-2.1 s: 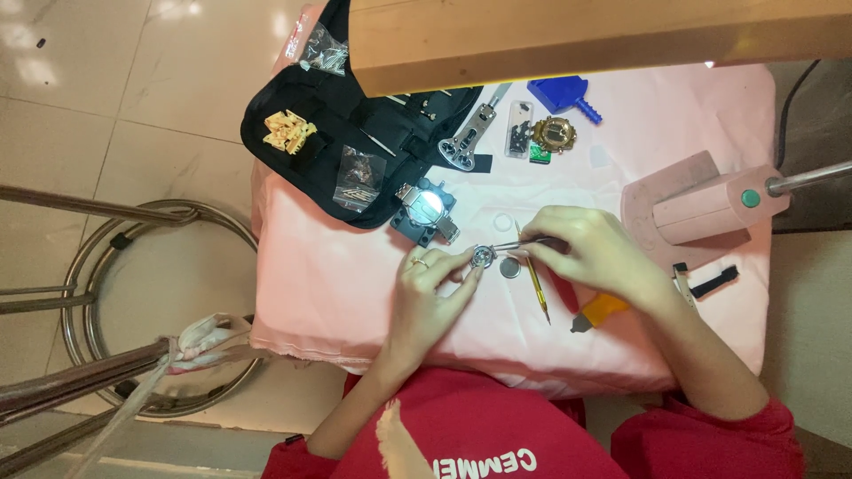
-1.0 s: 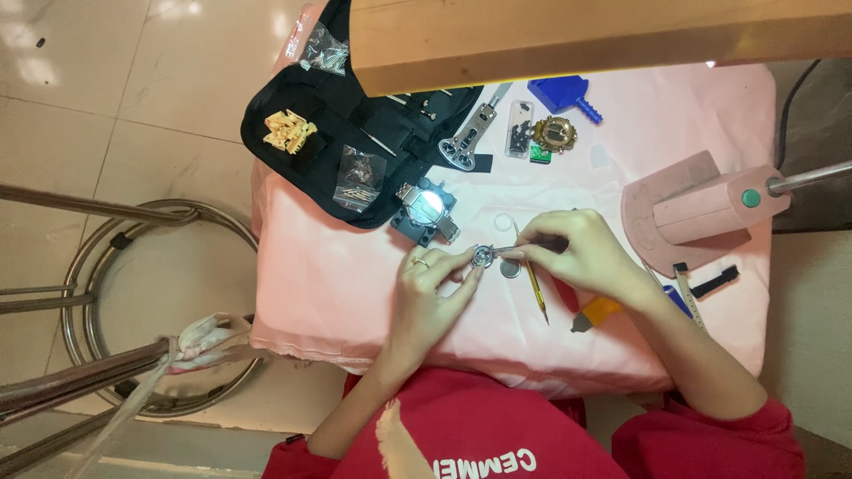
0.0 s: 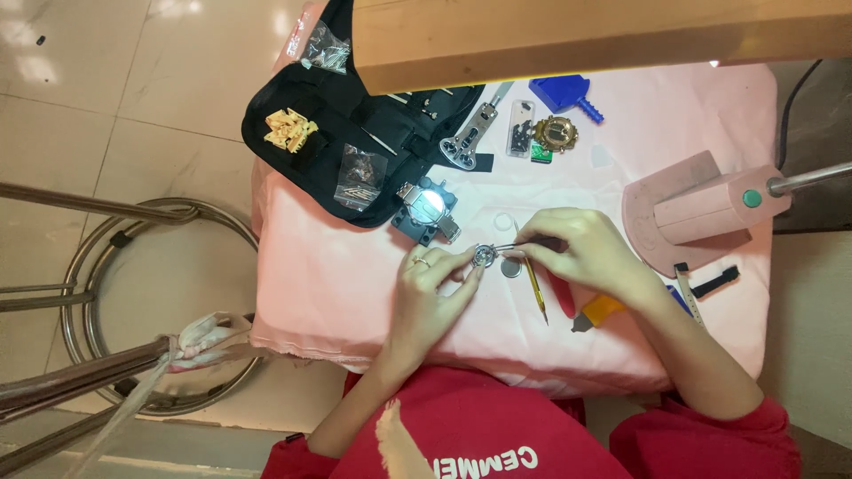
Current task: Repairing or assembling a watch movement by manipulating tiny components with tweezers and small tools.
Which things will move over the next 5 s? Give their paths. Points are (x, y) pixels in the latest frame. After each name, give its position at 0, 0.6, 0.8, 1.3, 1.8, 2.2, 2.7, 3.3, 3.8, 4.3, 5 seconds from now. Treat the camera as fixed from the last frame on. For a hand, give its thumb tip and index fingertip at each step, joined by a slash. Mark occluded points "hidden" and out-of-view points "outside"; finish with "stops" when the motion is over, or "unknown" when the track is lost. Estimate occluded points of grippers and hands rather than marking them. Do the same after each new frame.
metal tweezers: (532, 243) (522, 245) (520, 245) (537, 249) (530, 250) (523, 249) (515, 252) (509, 247) (508, 247) (508, 251) (526, 230)
left hand: (479, 268)/(477, 253) (479, 268)/(477, 252) (478, 268)/(478, 249) (497, 271)/(478, 240) (480, 270)/(483, 247) (473, 266)/(476, 240) (474, 264)/(474, 238) (469, 260)/(474, 242) (471, 262)/(475, 242) (481, 260)/(475, 244) (486, 263)/(469, 232)
right hand: (520, 249)/(517, 245) (522, 243)/(522, 244) (523, 243)/(525, 245) (527, 255)/(524, 248) (520, 256)/(516, 245) (521, 250)/(519, 245) (517, 251)/(514, 248) (518, 243)/(518, 245) (516, 242)/(517, 245) (529, 251)/(517, 251) (530, 224)/(532, 231)

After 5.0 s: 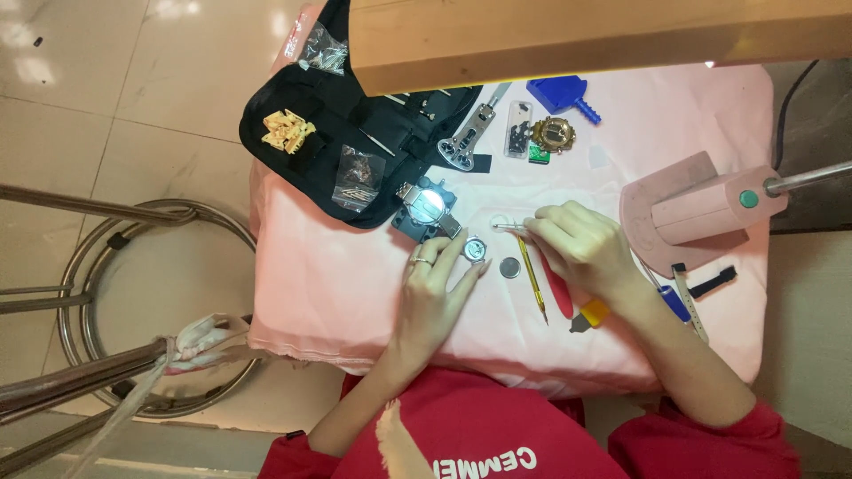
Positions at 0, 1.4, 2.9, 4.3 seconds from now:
metal tweezers: (523, 230) (519, 271) (572, 189) (613, 194)
small round silver watch case with movement: (474, 249) (475, 268) (490, 265) (490, 265)
small green and light blue battery packet: (539, 154) (539, 154) (539, 154) (530, 207)
left hand: (483, 264)/(467, 232) (483, 284)/(473, 249) (450, 237)/(452, 219) (527, 199)/(528, 210)
right hand: (527, 224)/(530, 231) (491, 271)/(491, 280) (540, 180)/(549, 149) (544, 214)/(532, 205)

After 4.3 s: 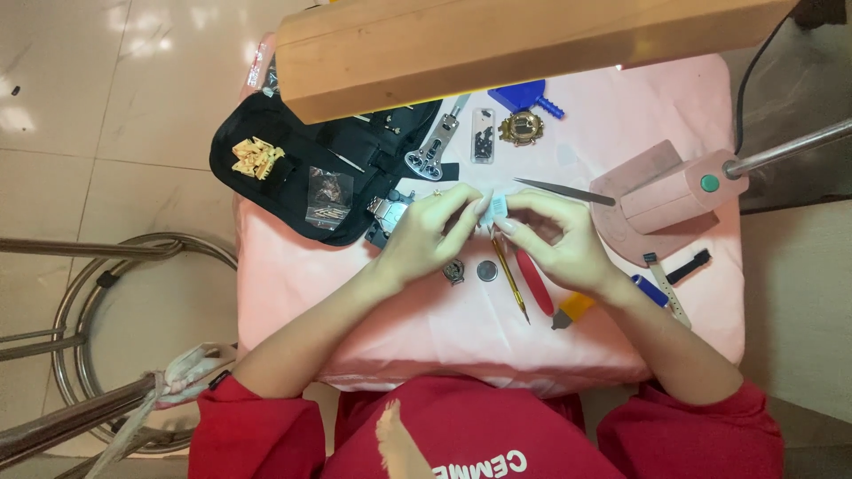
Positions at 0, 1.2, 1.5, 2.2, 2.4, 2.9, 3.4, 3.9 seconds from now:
metal tweezers: (567, 192) (567, 192) (567, 192) (567, 192) (554, 188) (561, 178) (520, 224) (516, 219)
small green and light blue battery packet: (495, 210) (493, 207) (493, 203) (494, 212) (484, 198) (481, 190) stops
left hand: (484, 204)/(487, 214) (481, 206)/(488, 216) (482, 200)/(491, 217) (485, 202)/(484, 221) (472, 188)/(479, 212) (468, 184)/(475, 215) (475, 190)/(483, 210) (481, 198)/(487, 215)
right hand: (501, 217)/(489, 209) (497, 213)/(489, 206) (500, 209)/(490, 202) (503, 219)/(495, 211) (547, 186)/(544, 172) (552, 184)/(542, 172) (512, 222)/(499, 190) (513, 220)/(501, 190)

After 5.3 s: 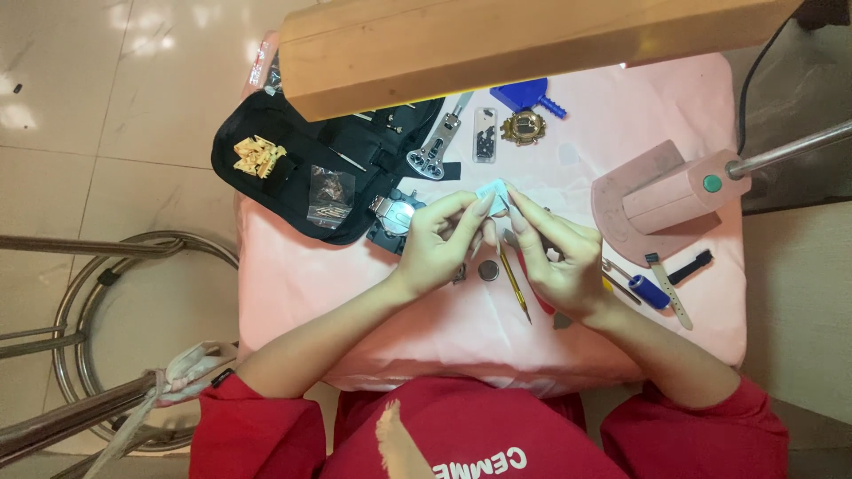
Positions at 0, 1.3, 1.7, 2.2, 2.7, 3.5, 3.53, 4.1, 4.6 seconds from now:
small green and light blue battery packet: (493, 197) (489, 197) (491, 198) (493, 203) (489, 205) (489, 206) (489, 206) (489, 207) (488, 217)
left hand: (486, 198)/(497, 225) (484, 200)/(492, 226) (489, 204)/(492, 221) (486, 204)/(489, 236) (484, 206)/(484, 238) (481, 209)/(479, 240) (482, 208)/(480, 237) (483, 211)/(480, 241) (479, 214)/(472, 241)
right hand: (516, 215)/(504, 186) (517, 220)/(502, 192) (512, 222)/(497, 196) (514, 221)/(501, 197) (513, 222)/(494, 195) (515, 221)/(497, 196) (515, 221)/(497, 197) (521, 225)/(499, 202) (524, 236)/(500, 210)

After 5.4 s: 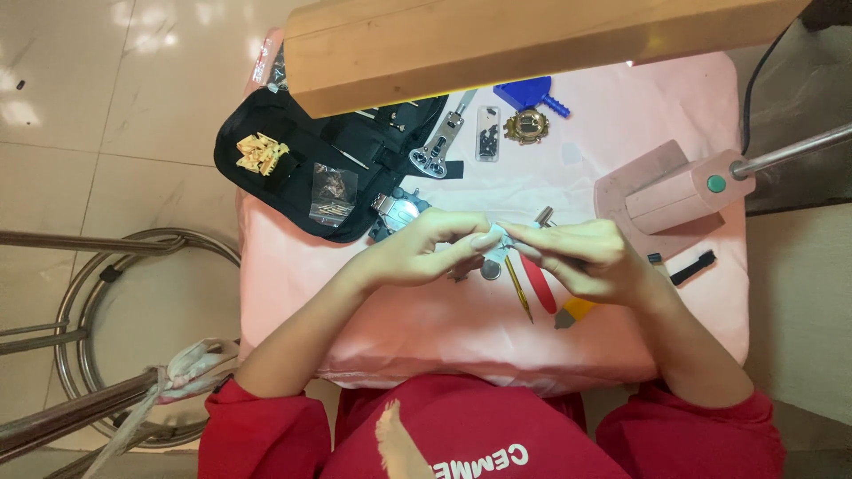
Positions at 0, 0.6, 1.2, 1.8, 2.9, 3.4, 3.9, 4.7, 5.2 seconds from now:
metal tweezers: (546, 253) (550, 253) (531, 234) (521, 228) (515, 223) (546, 237) (530, 235) (534, 243) (530, 246)
small green and light blue battery packet: (497, 245) (494, 248) (496, 203) (500, 200) (495, 203) (510, 221) (490, 203) (488, 217) (496, 223)
left hand: (490, 237)/(480, 268) (487, 238)/(474, 269) (490, 211)/(494, 217) (488, 203)/(499, 213) (487, 207)/(495, 218) (496, 215)/(513, 226) (478, 196)/(483, 217) (486, 211)/(485, 225) (489, 220)/(484, 228)
right hand: (531, 253)/(509, 233) (526, 250)/(504, 239) (520, 225)/(506, 202) (515, 222)/(502, 188) (519, 229)/(503, 197) (531, 220)/(515, 200) (518, 227)/(498, 194) (517, 236)/(494, 204) (511, 242)/(489, 206)

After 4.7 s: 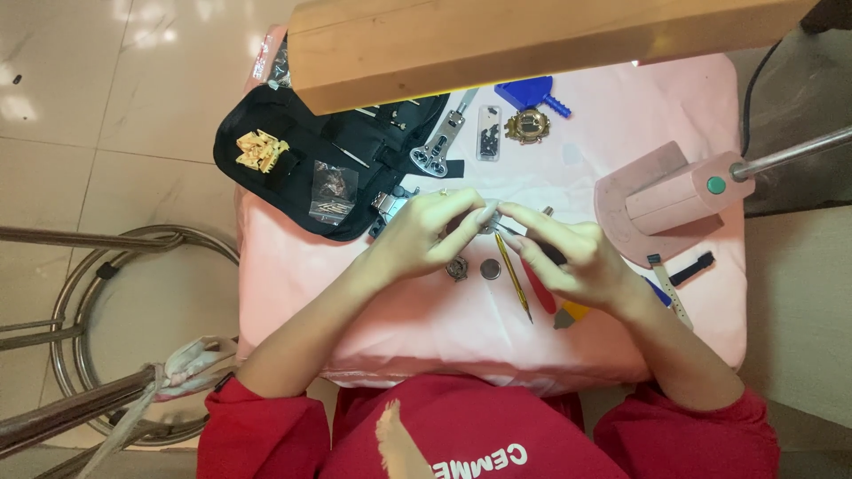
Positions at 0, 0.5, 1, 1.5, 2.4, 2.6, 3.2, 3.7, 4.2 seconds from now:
left hand: (488, 211)/(486, 224) (490, 220)/(486, 227) (485, 207)/(489, 219) (484, 193)/(485, 218) (488, 203)/(491, 234) (484, 202)/(487, 228) (484, 199)/(487, 219) (492, 206)/(503, 223) (491, 204)/(506, 219)
right hand: (518, 236)/(496, 204) (513, 242)/(491, 206) (509, 239)/(494, 203) (510, 233)/(496, 202) (510, 228)/(495, 208) (518, 226)/(500, 199) (515, 226)/(499, 188) (523, 224)/(507, 197) (528, 220)/(507, 202)

